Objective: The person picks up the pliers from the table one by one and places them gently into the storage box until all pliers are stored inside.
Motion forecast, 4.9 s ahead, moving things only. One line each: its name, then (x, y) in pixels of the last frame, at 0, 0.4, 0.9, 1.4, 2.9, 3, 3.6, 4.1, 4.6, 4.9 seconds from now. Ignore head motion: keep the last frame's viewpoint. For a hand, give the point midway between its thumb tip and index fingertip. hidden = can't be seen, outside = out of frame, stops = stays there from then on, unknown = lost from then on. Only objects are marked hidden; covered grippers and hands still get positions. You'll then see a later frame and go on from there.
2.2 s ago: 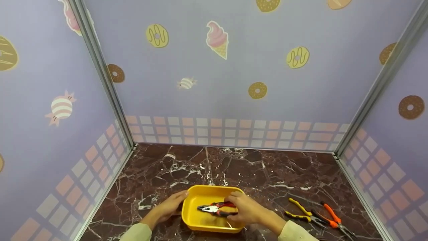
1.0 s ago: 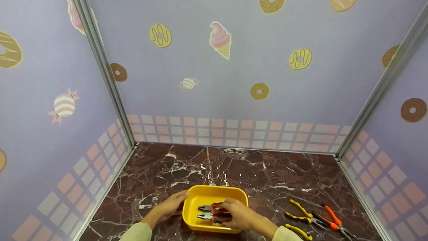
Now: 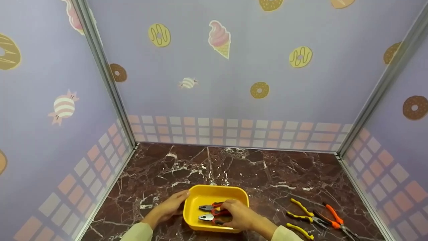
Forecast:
right hand: (217, 215) (216, 213) (217, 213) (216, 213) (242, 198) (242, 198) (246, 198) (253, 198) (262, 198) (268, 197)

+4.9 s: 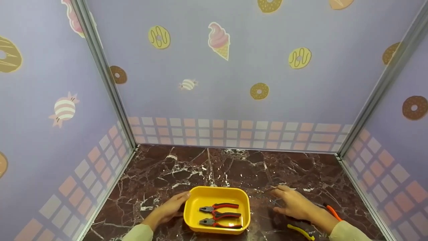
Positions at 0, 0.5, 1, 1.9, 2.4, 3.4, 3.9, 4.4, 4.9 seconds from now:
right hand: (269, 198) (277, 198) (283, 199) (292, 203) (293, 207) (294, 210) stops

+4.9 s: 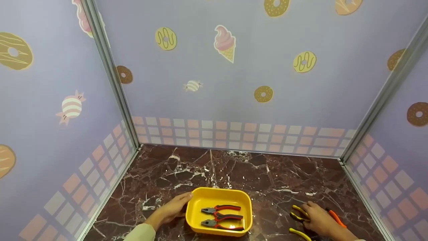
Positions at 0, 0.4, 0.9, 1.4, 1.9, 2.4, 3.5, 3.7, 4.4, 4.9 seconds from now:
yellow and black pliers: (306, 216) (306, 214) (303, 210) (296, 207) (286, 204) (281, 199) (274, 195) (272, 194) (263, 194) (258, 192)
right hand: (298, 214) (299, 213) (295, 206) (287, 203) (279, 202) (273, 195) (264, 191) (262, 191) (254, 190) (250, 189)

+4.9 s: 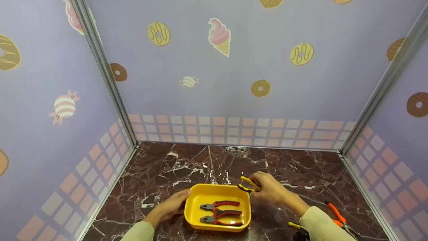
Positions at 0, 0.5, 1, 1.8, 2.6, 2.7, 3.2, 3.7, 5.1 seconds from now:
yellow and black pliers: (256, 187) (249, 188) (245, 190) (240, 191) (234, 191) (234, 191) (232, 192) (229, 192) (224, 200)
right hand: (249, 185) (240, 184) (235, 185) (230, 185) (224, 188) (224, 188) (222, 189) (218, 188) (214, 196)

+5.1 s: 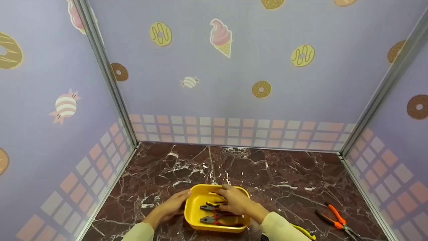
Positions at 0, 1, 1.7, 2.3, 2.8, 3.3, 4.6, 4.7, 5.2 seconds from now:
right hand: (214, 197) (215, 200) (216, 200) (225, 197) (233, 194) (243, 193) (275, 194) (278, 193) (288, 190)

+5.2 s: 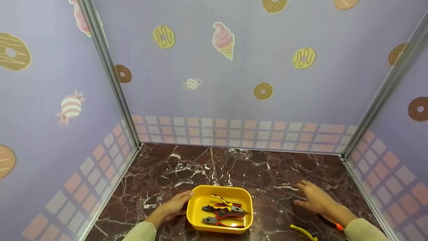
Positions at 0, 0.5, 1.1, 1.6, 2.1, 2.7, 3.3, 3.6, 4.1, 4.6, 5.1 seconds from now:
orange and black long-nose pliers: (338, 226) (338, 226) (338, 226) (338, 226) (338, 226) (337, 220) (337, 217) (336, 213) (328, 209) (313, 206) (311, 206)
right hand: (290, 191) (298, 194) (310, 197) (315, 201) (318, 204) (322, 208) (327, 214) (327, 214) (322, 208) (306, 204) (303, 202)

